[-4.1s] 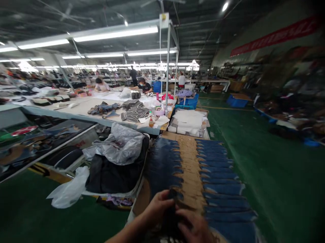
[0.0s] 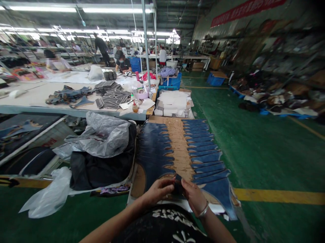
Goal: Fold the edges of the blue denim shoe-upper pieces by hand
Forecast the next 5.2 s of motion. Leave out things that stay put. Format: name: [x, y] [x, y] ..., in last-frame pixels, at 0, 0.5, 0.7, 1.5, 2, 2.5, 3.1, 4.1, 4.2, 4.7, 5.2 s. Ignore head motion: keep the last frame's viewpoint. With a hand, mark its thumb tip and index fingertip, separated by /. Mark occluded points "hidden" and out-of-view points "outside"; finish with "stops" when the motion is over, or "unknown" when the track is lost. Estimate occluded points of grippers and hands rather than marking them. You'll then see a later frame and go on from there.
blue denim shoe-upper piece: [177, 186] [174, 184] [171, 185] [165, 182] [172, 189] [171, 189] [166, 193] [167, 196] [168, 193] [169, 196] [166, 191]
left hand: [175, 188]/[179, 185] [178, 189]/[179, 192] [173, 189]/[175, 191] [162, 187]/[164, 191] [172, 183]/[176, 190] [172, 194]/[172, 195] [167, 193]/[169, 193] [166, 193]/[167, 194] [166, 192]/[167, 192] [170, 191]/[167, 196] [169, 189]/[165, 194]
right hand: [183, 179]/[176, 178] [180, 181]/[170, 179] [174, 192]/[168, 183] [196, 177]/[195, 176] [172, 191]/[173, 198] [174, 186]/[176, 194] [172, 191]/[172, 194] [172, 188]/[172, 194] [170, 190]/[170, 195] [171, 188]/[173, 196] [169, 188]/[164, 196]

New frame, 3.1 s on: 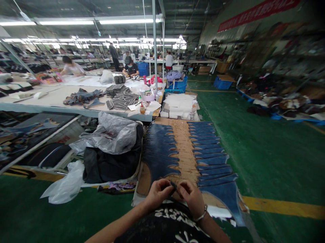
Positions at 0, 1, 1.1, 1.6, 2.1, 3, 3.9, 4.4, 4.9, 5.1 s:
blue denim shoe-upper piece: [173, 188] [174, 190] [174, 188] [175, 191] [172, 185] [192, 193] hidden hidden [178, 176] [180, 171]
blue denim shoe-upper piece: [158, 171] [158, 171] [158, 171] [158, 171] [158, 171] [158, 171] [158, 165] [158, 163] [152, 161] [159, 168]
left hand: [174, 187]/[175, 188] [172, 188]/[174, 189] [172, 187]/[173, 187] [176, 186]/[173, 191] [176, 184]/[171, 189] [158, 186]/[156, 193] unknown
right hand: [178, 186]/[178, 189] [178, 184]/[178, 189] [176, 185]/[176, 190] [177, 184]/[179, 192] [175, 183]/[170, 190] [201, 194]/[199, 203] unknown

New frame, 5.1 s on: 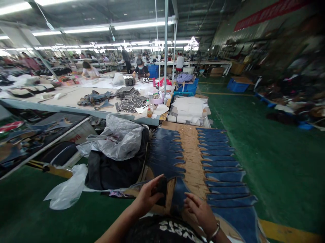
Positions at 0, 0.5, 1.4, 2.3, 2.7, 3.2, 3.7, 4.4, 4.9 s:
blue denim shoe-upper piece: [161, 189] [191, 210] [195, 220] [188, 206] [190, 212] [197, 224] outside outside [196, 203]
left hand: [163, 195]/[163, 176] [187, 204]/[185, 200] [191, 205]/[187, 211] [189, 201]/[185, 201] [189, 200]/[181, 204] [188, 209]/[180, 214] [197, 217]/[187, 221] outside/[196, 242] [172, 167]/[186, 177]
right hand: [188, 200]/[184, 195] [194, 202]/[190, 198] [196, 208]/[193, 212] [189, 197]/[190, 209] [191, 201]/[189, 212] [195, 216]/[193, 228] [201, 223]/[203, 237] [210, 211]/[214, 231] [199, 208]/[193, 207]

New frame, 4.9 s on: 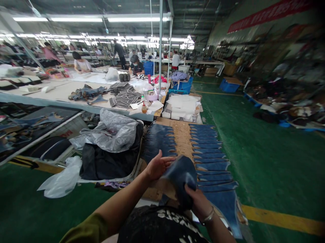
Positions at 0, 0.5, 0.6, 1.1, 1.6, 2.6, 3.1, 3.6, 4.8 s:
blue denim shoe-upper piece: [181, 177] [185, 182] [185, 180] [171, 191] [173, 194] [180, 200] [178, 199] [177, 197] hidden
left hand: [163, 153]/[175, 161] [173, 196]/[175, 195] [171, 193]/[173, 194] [173, 190]/[171, 192] [175, 194]/[173, 196] [181, 195]/[177, 201] [179, 192]/[177, 195] [176, 189]/[172, 193] unknown
right hand: [185, 184]/[180, 185] [192, 169]/[189, 169] [192, 169]/[188, 168] [176, 188]/[174, 190] [178, 189]/[177, 195] [181, 196]/[181, 201] [180, 195]/[184, 204] [179, 188]/[176, 197] unknown

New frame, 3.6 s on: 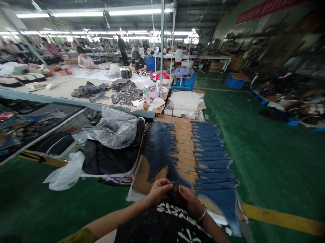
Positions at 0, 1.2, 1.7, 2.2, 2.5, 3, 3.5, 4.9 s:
blue denim shoe-upper piece: [174, 194] hidden hidden hidden [167, 167] stops
blue denim shoe-upper piece: [157, 161] hidden [157, 163] [156, 157] [156, 157] [164, 164] [171, 173] [164, 182]

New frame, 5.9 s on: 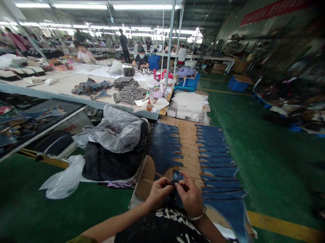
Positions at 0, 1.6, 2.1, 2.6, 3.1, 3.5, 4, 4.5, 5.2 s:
blue denim shoe-upper piece: [174, 187] [173, 171] [182, 171] [201, 167] [195, 175] [190, 178] [187, 178] [182, 179] [176, 176]
left hand: [174, 187]/[172, 187] [173, 167]/[170, 174] [181, 178]/[178, 178] [186, 166]/[195, 174] [197, 174]/[195, 180] [191, 177]/[189, 180] [189, 178]/[185, 180] [182, 178]/[179, 179] [178, 178]/[177, 177]
right hand: [178, 183]/[181, 172] [173, 172]/[173, 181] [204, 161]/[189, 170] [210, 165]/[201, 166] [198, 170]/[195, 180] [193, 178]/[190, 176] [192, 177]/[189, 175] [185, 180]/[185, 179] [176, 182]/[181, 188]

